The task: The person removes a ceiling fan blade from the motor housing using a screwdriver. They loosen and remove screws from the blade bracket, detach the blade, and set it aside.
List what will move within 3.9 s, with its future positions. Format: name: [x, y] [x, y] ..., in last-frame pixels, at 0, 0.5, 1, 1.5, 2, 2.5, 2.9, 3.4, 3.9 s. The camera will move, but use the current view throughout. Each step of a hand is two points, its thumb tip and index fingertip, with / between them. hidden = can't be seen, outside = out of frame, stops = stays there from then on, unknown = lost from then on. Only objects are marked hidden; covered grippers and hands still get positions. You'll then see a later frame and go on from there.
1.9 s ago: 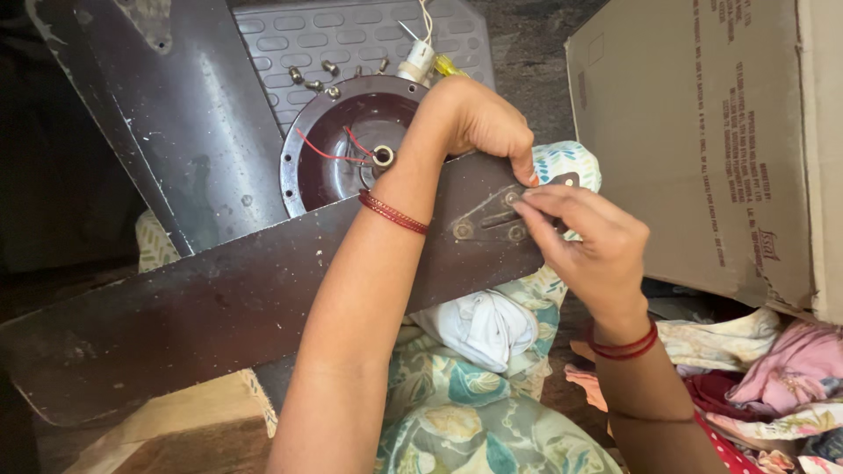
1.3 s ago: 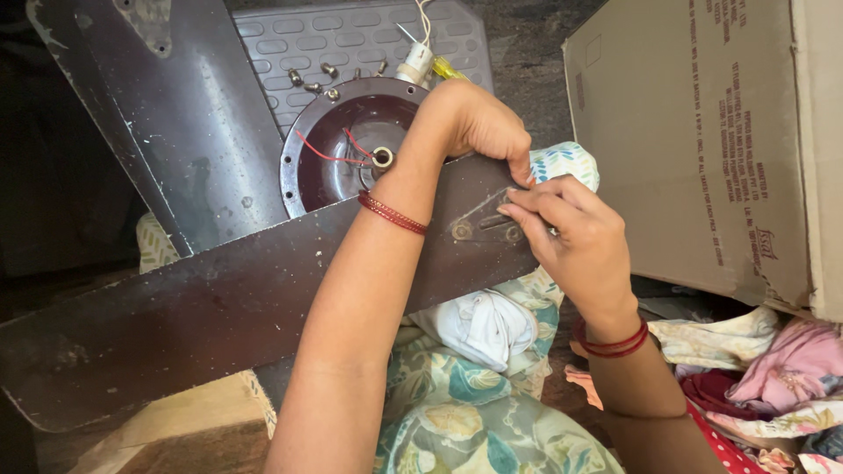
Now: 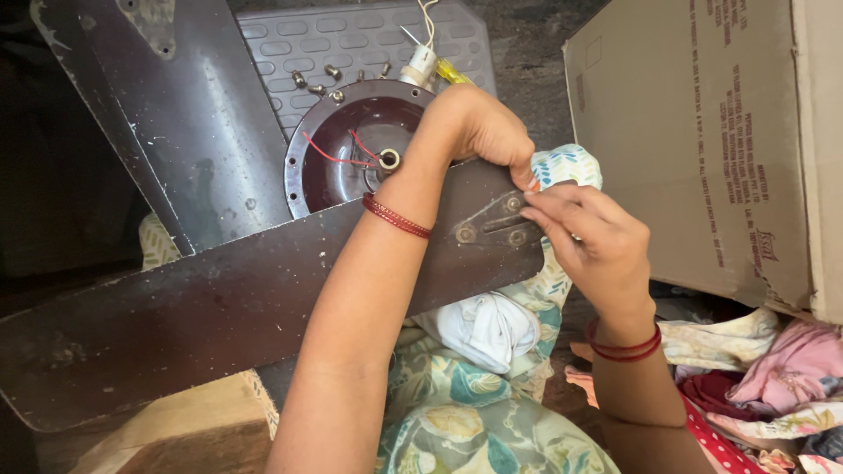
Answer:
right hand: [530, 210]/[533, 191] [505, 218]/[521, 197] [521, 213]/[522, 199] [521, 213]/[520, 196] [507, 226]/[529, 196] [521, 224]/[530, 195] [524, 216]/[526, 197] [517, 228]/[544, 211] [526, 216]/[522, 202]

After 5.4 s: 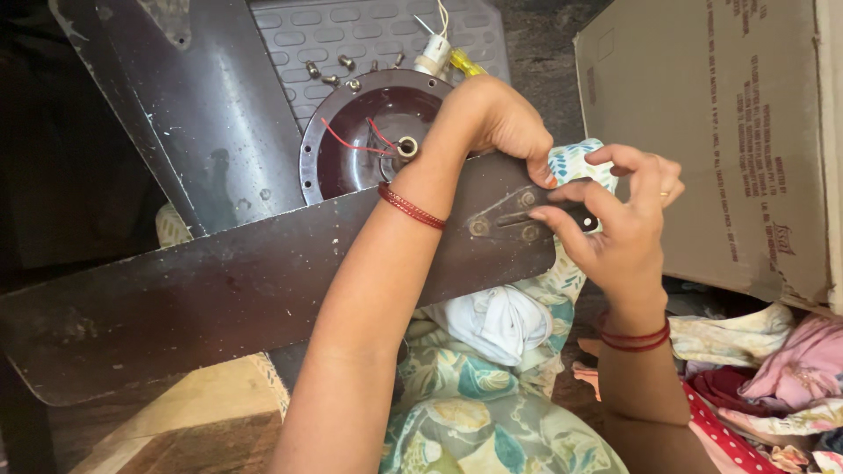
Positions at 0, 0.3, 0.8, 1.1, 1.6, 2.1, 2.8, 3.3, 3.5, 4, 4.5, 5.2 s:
dark brown fan blade with bracket: [283, 282] [285, 282] [284, 282] [281, 286] [282, 286] [281, 292] [281, 288] [282, 289] [282, 289] [280, 281] [312, 274] [253, 342]
small metal nut: [527, 199] [531, 198] [532, 197] [530, 196] [527, 199] [527, 196] [526, 192] [528, 196] [511, 254] stops
left hand: [548, 187]/[544, 195] [550, 188]/[539, 194] [549, 185]/[545, 195] [546, 186]/[540, 197] [550, 183]/[548, 192] [546, 184]/[543, 194] [556, 185]/[550, 195] [556, 183]/[550, 192] [553, 178]/[545, 190] [548, 182]/[527, 177] [479, 302]/[526, 219] [403, 372]/[460, 324]
right hand: [537, 215]/[557, 199] [539, 208]/[538, 196] [541, 206]/[542, 207] [531, 205]/[539, 207] [544, 206]/[554, 194] [542, 199]/[546, 194] [555, 232]/[534, 207] [550, 231]/[528, 200] [548, 224]/[558, 172] [571, 200]/[556, 189] [585, 212]/[559, 207] [531, 230]/[529, 215]

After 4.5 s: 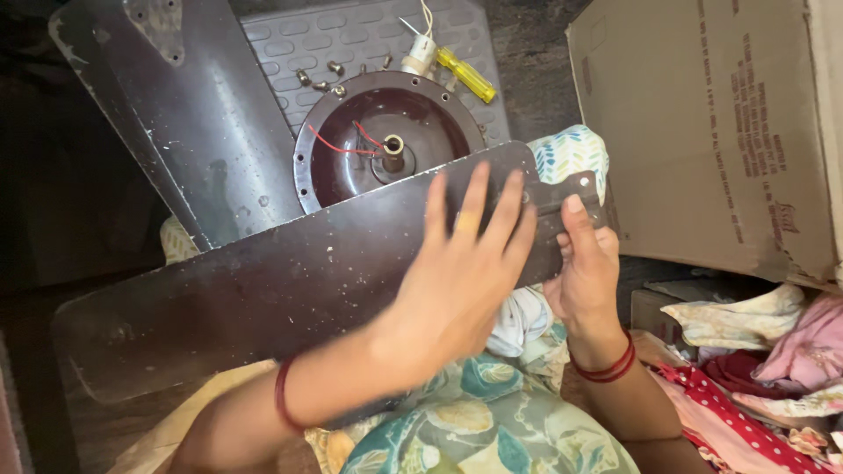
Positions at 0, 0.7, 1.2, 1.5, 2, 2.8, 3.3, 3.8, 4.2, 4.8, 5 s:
dark brown fan blade with bracket: [310, 280] [253, 350] [261, 324] [266, 320] [265, 321] [255, 325] [276, 326] [274, 328] [259, 316] [254, 309] [251, 304]
short metal screw: hidden [500, 204] [493, 260] [489, 291] [494, 291] [491, 288] [507, 293] [502, 284] [489, 260] [491, 247] [489, 248]
left hand: [476, 298]/[517, 212] [404, 372]/[458, 321] [436, 357]/[477, 311] [439, 354]/[482, 311] [446, 352]/[490, 312] [445, 354]/[487, 308] [457, 360]/[503, 317] [458, 355]/[499, 309] [440, 329]/[484, 283] [439, 317]/[482, 269] [435, 317]/[479, 271]
right hand: [578, 202]/[551, 199] [526, 223]/[524, 209] [516, 236]/[518, 220] [524, 296]/[527, 257] [508, 286]/[507, 267] [508, 288]/[483, 280] [498, 267]/[461, 265] [498, 256]/[461, 248] [493, 255]/[466, 240] [567, 243]/[500, 226] [512, 238]/[488, 227]

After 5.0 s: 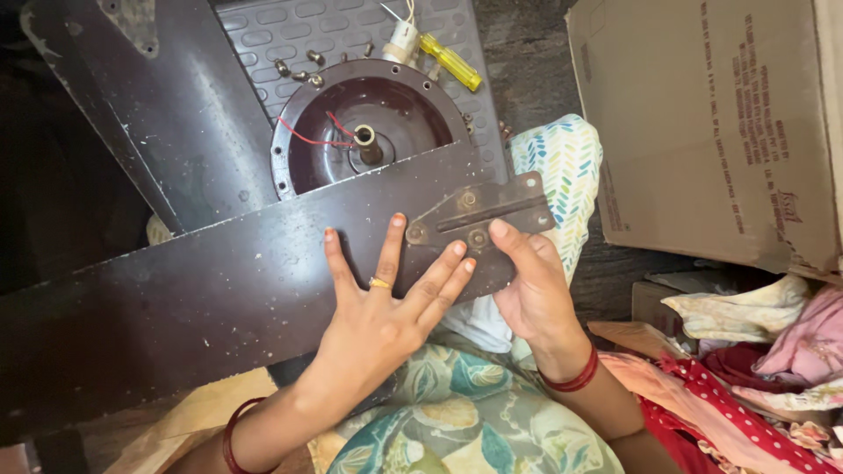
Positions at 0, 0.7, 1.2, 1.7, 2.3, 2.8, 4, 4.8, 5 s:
dark brown fan blade with bracket: [237, 296] [243, 290] [242, 268] [235, 254] [220, 316] [247, 234] [201, 243] stops
short metal screw: [478, 238] [511, 239] [516, 246] [512, 250] [453, 258] stops
small metal washer: hidden hidden hidden hidden hidden hidden [499, 136] [474, 256] [459, 255]
left hand: [424, 309]/[468, 262] [392, 417]/[419, 404] [460, 291]/[456, 280] [473, 293]/[464, 279] [480, 338]/[450, 280] [466, 297]/[448, 265] [419, 299]/[395, 268] [421, 290]/[399, 258] [426, 290]/[402, 259]
right hand: [502, 229]/[478, 218] [545, 230]/[516, 227] [548, 236]/[517, 231] [542, 248]/[515, 235] [608, 320]/[564, 272] [528, 269]/[525, 232] [502, 146]/[504, 132] [488, 255]/[485, 250] [465, 256]/[466, 251]

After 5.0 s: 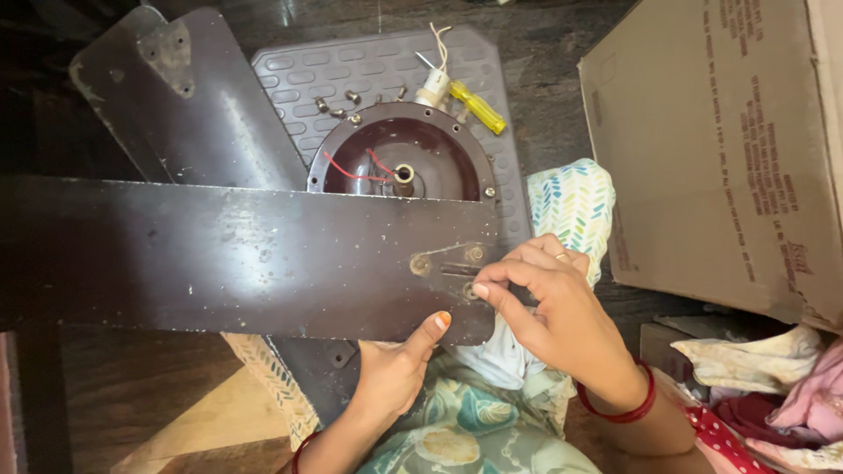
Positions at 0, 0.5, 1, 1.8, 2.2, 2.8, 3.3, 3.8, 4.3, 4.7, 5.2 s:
small metal nut: hidden hidden [495, 162] [474, 291] [470, 292] [474, 291] [471, 293] [475, 292] stops
left hand: [440, 321]/[417, 288] [442, 321]/[424, 292] [439, 321]/[419, 288] [447, 316]/[427, 292] [447, 318]/[428, 291] [448, 318]/[431, 290] [449, 317]/[430, 291] [449, 321]/[436, 298] [451, 317]/[434, 294] stops
right hand: [482, 292]/[483, 287] [546, 211]/[545, 205] [503, 172]/[493, 156] [489, 304]/[480, 289] [482, 305]/[481, 289] [484, 307]/[488, 294] [479, 312]/[478, 292] [487, 305]/[483, 291] [481, 309]/[486, 288] [495, 312]/[483, 293] [479, 307]/[496, 288]

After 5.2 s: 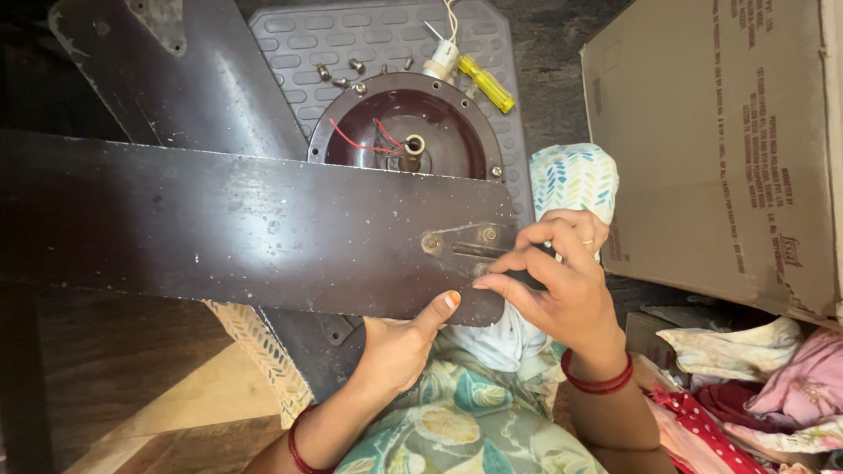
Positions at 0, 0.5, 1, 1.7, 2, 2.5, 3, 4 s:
left hand: [450, 297]/[436, 271] [450, 299]/[433, 270] [450, 297]/[433, 268] [450, 297]/[430, 264] [450, 299]/[426, 261] [450, 295]/[425, 259] [450, 294]/[429, 268] [449, 290]/[442, 290]
right hand: [480, 287]/[499, 268] [477, 297]/[503, 263] [516, 327]/[510, 275] [521, 327]/[518, 285] [513, 326]/[512, 279] [496, 280]/[489, 264] [492, 279]/[487, 272] [484, 272]/[495, 261]

